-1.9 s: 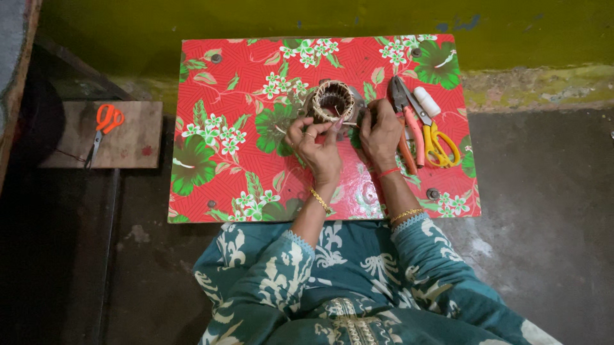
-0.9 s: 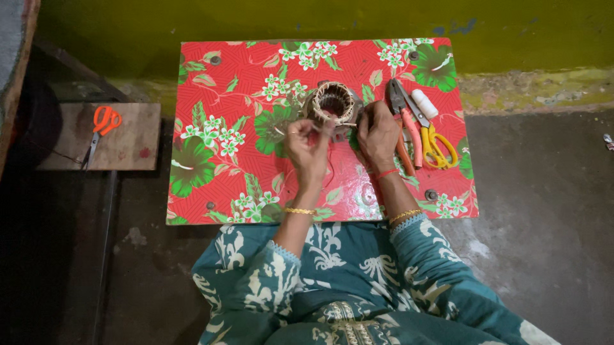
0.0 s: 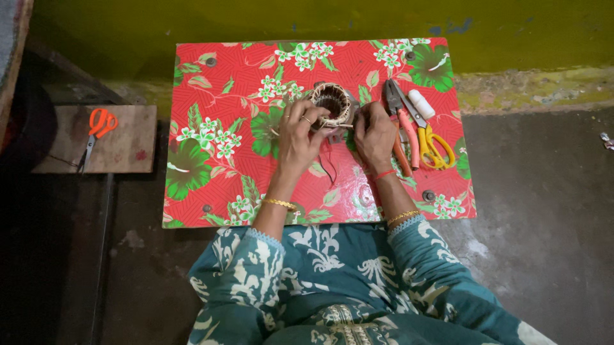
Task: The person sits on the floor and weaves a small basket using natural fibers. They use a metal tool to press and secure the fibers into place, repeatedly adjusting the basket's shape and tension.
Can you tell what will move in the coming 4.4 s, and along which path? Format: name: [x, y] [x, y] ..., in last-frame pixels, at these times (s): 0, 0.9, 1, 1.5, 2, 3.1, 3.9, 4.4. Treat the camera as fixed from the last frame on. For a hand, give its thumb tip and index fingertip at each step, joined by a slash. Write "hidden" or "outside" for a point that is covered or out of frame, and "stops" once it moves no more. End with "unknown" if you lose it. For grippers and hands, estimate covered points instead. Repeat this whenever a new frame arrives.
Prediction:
thin pale fiber strand: [324, 124] [327, 124] [327, 123] [312, 132] [313, 130] [320, 133] [322, 127] [323, 125]
left hand: [330, 128]/[325, 112] [330, 129]/[324, 118] [332, 130]/[324, 119] [306, 80]/[300, 78] [302, 95]/[305, 87] [304, 98]/[297, 100] stops
right hand: [360, 111]/[365, 112] [360, 112]/[364, 112] [361, 113]/[365, 112] [362, 110]/[366, 110] [359, 108]/[364, 105] [333, 128]/[328, 115] [329, 127]/[330, 118] [331, 123]/[332, 118]

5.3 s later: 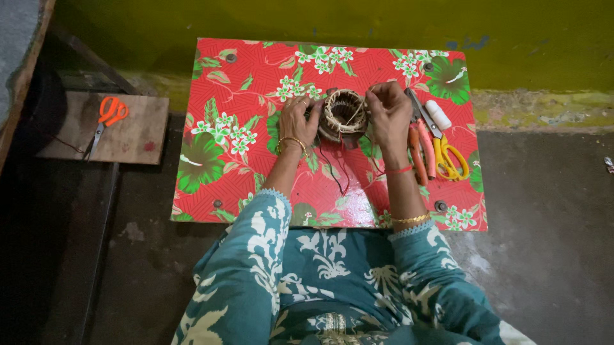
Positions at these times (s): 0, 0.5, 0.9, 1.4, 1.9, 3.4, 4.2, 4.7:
thin pale fiber strand: [356, 113] [358, 119] [357, 120] [356, 120] [356, 125] [337, 106] [356, 117] [357, 116]
right hand: [369, 93]/[372, 91] [340, 139]/[350, 133] [342, 134]/[347, 137] [338, 133]/[345, 135] [348, 141]/[351, 138] [343, 114]/[347, 108] [341, 135]/[347, 134] [341, 132]/[346, 132]

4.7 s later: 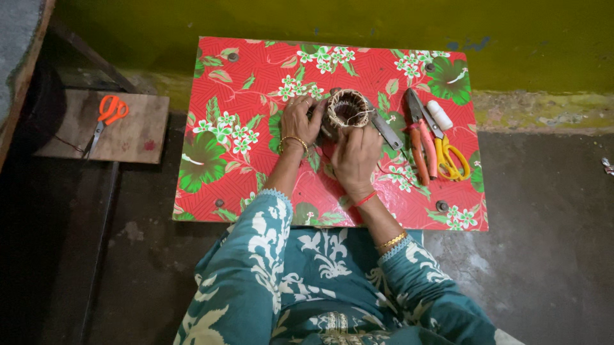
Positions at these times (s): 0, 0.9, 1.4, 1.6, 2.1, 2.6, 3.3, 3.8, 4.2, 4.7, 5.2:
thin pale fiber strand: [357, 117] [354, 125] [339, 131] [339, 131] [341, 129] [342, 131] stops
left hand: [323, 102]/[313, 106] [324, 103]/[314, 109] [311, 105]/[302, 101] [347, 135]/[323, 122] [347, 134]/[338, 123] [343, 135]/[339, 120] [345, 131]/[340, 121] [331, 129]/[332, 121] [336, 131]/[333, 126] stops
right hand: [341, 132]/[346, 132] [332, 145]/[342, 146] [354, 145]/[361, 146] [381, 108]/[388, 102] [375, 115]/[382, 109] [376, 112]/[383, 107] [376, 111]/[383, 107] [376, 112]/[383, 108] [376, 112]/[382, 108] stops

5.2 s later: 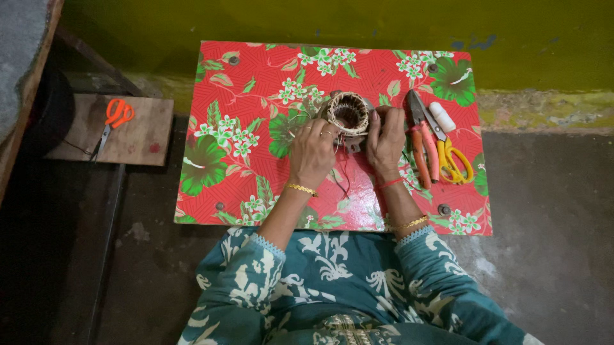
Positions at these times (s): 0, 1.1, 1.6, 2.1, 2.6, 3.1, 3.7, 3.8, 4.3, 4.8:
thin pale fiber strand: [339, 137] [342, 132] [341, 130] [332, 138] [333, 143] [347, 109] [351, 118] [351, 118] [355, 113] [355, 112]
left hand: [333, 133]/[334, 132] [340, 133]/[334, 130] [336, 130]/[331, 131] [327, 115]/[327, 121] [310, 116]/[308, 99] [319, 117]/[322, 101] [319, 117]/[322, 102] [318, 118]/[322, 103] [318, 120]/[313, 115] [320, 124]/[313, 126]
right hand: [375, 113]/[380, 113] [374, 112]/[379, 112] [373, 113]/[377, 113] [361, 120]/[367, 118] [341, 137]/[337, 130] [357, 93]/[358, 89] [377, 86]/[393, 57] [353, 120]/[365, 96] [337, 138]/[341, 136] [343, 138]/[348, 132]

